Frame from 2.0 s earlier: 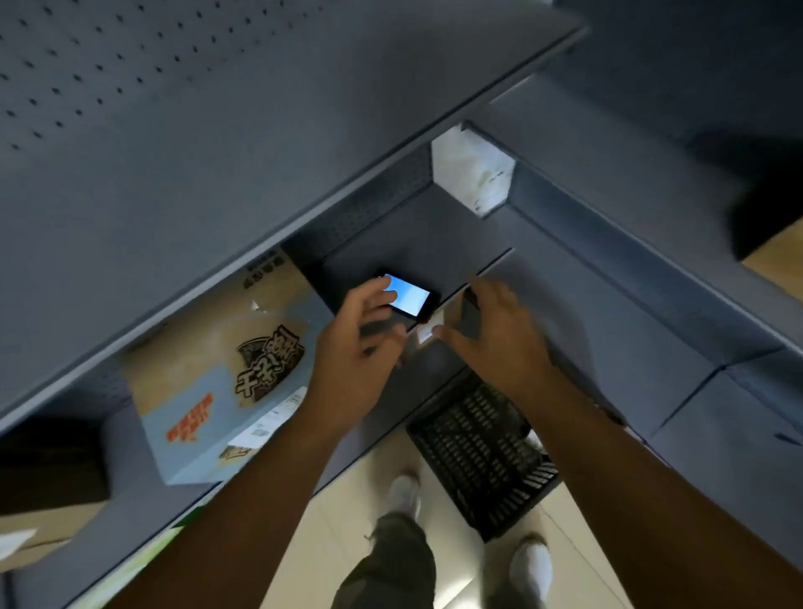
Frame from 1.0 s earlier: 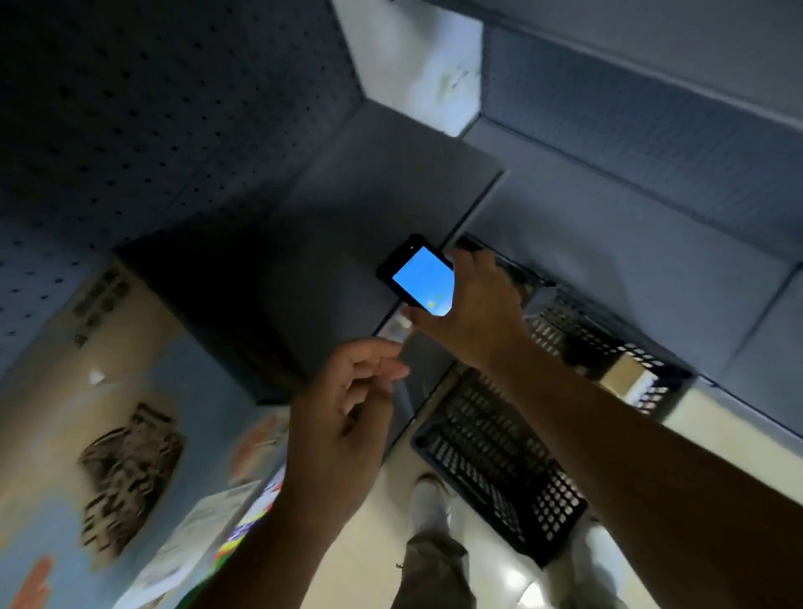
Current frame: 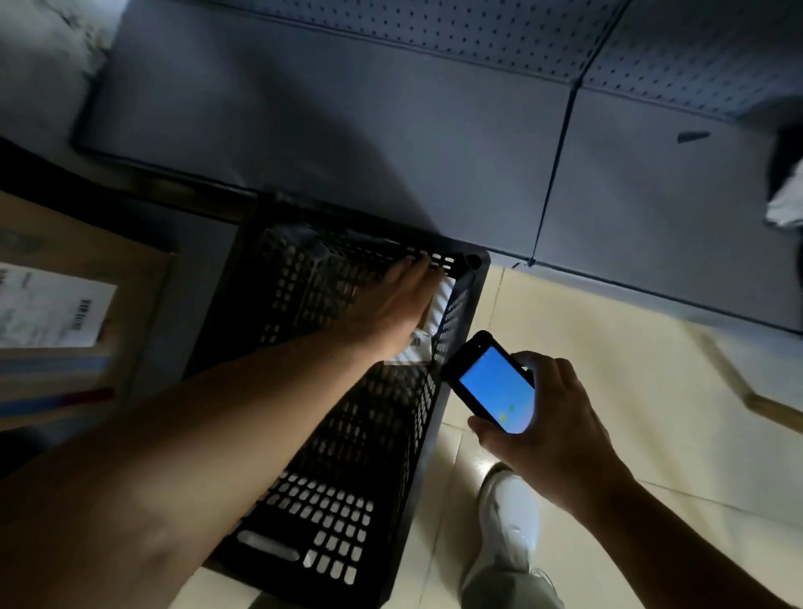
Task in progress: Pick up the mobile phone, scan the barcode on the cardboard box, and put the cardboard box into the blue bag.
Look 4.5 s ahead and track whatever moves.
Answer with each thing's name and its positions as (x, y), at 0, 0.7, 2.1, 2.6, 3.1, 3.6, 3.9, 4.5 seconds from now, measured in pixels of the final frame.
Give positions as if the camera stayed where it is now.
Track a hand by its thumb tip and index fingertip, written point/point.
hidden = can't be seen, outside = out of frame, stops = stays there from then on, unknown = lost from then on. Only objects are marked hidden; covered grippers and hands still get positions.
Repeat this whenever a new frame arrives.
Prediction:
black mobile phone with blue screen: (494, 387) (445, 374) hidden hidden hidden hidden hidden hidden
small cardboard box with white two-barcode label: (430, 308) (340, 309) hidden hidden hidden hidden hidden hidden
left hand: (408, 331)/(437, 265) (306, 349)/(318, 258) unknown
right hand: (470, 428)/(512, 360) (459, 430)/(491, 337) unknown

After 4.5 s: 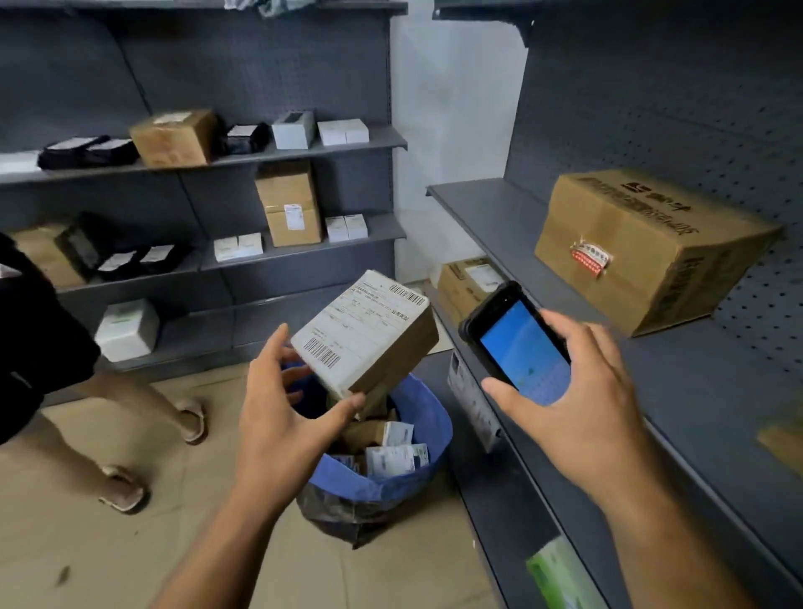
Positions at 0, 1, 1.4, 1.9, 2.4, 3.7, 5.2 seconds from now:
black mobile phone with blue screen: (519, 348) (396, 406) (435, 418) outside hidden hidden hidden
small cardboard box with white two-barcode label: (366, 337) (359, 412) (364, 428) (370, 448) stops
left hand: (361, 404)/(294, 324) (331, 416)/(314, 367) (365, 405)/(370, 364) outside/(715, 603) unknown
right hand: (488, 390)/(541, 313) (373, 420)/(410, 396) (408, 431)/(451, 407) outside unknown

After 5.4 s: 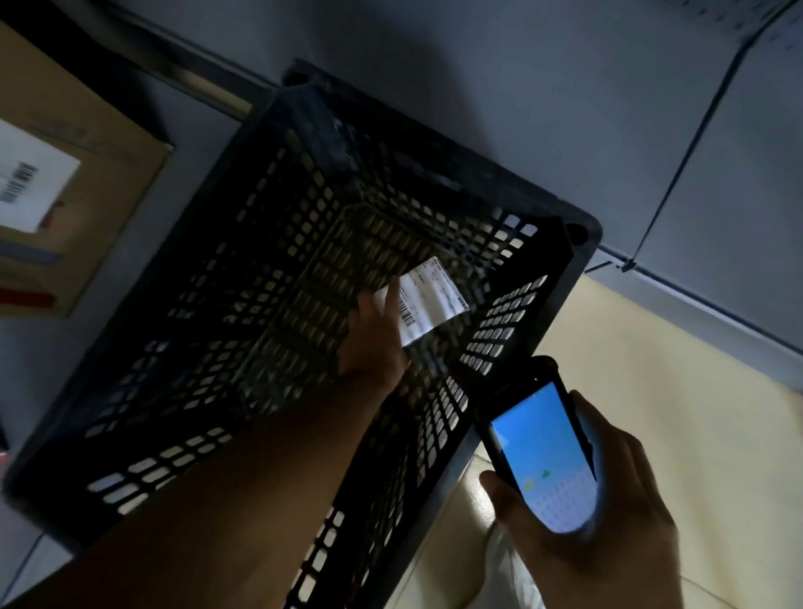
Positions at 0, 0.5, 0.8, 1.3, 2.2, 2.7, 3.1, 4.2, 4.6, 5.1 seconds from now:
black mobile phone with blue screen: (540, 450) (690, 575) hidden hidden hidden hidden hidden hidden hidden hidden
small cardboard box with white shipping label: (420, 301) (403, 316) hidden hidden hidden hidden hidden hidden hidden hidden
left hand: (410, 355)/(390, 275) (297, 402)/(309, 123) unknown
right hand: (478, 471)/(550, 407) outside/(726, 401) unknown

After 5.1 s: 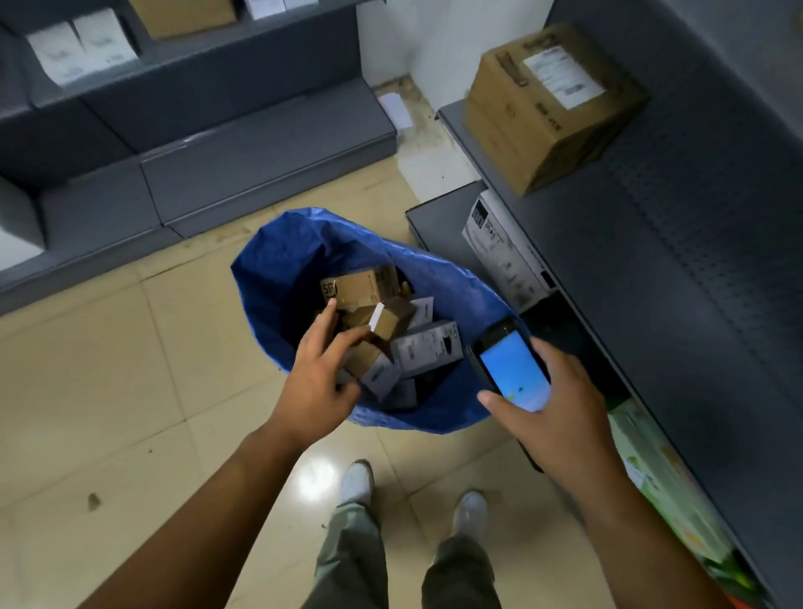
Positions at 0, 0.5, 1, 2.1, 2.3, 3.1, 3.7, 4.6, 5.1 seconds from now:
black mobile phone with blue screen: (512, 367) (620, 283) hidden hidden hidden hidden hidden outside outside
left hand: (354, 384)/(366, 330) (405, 354)/(390, 208) unknown
right hand: (482, 398)/(525, 339) (555, 352)/(665, 215) unknown

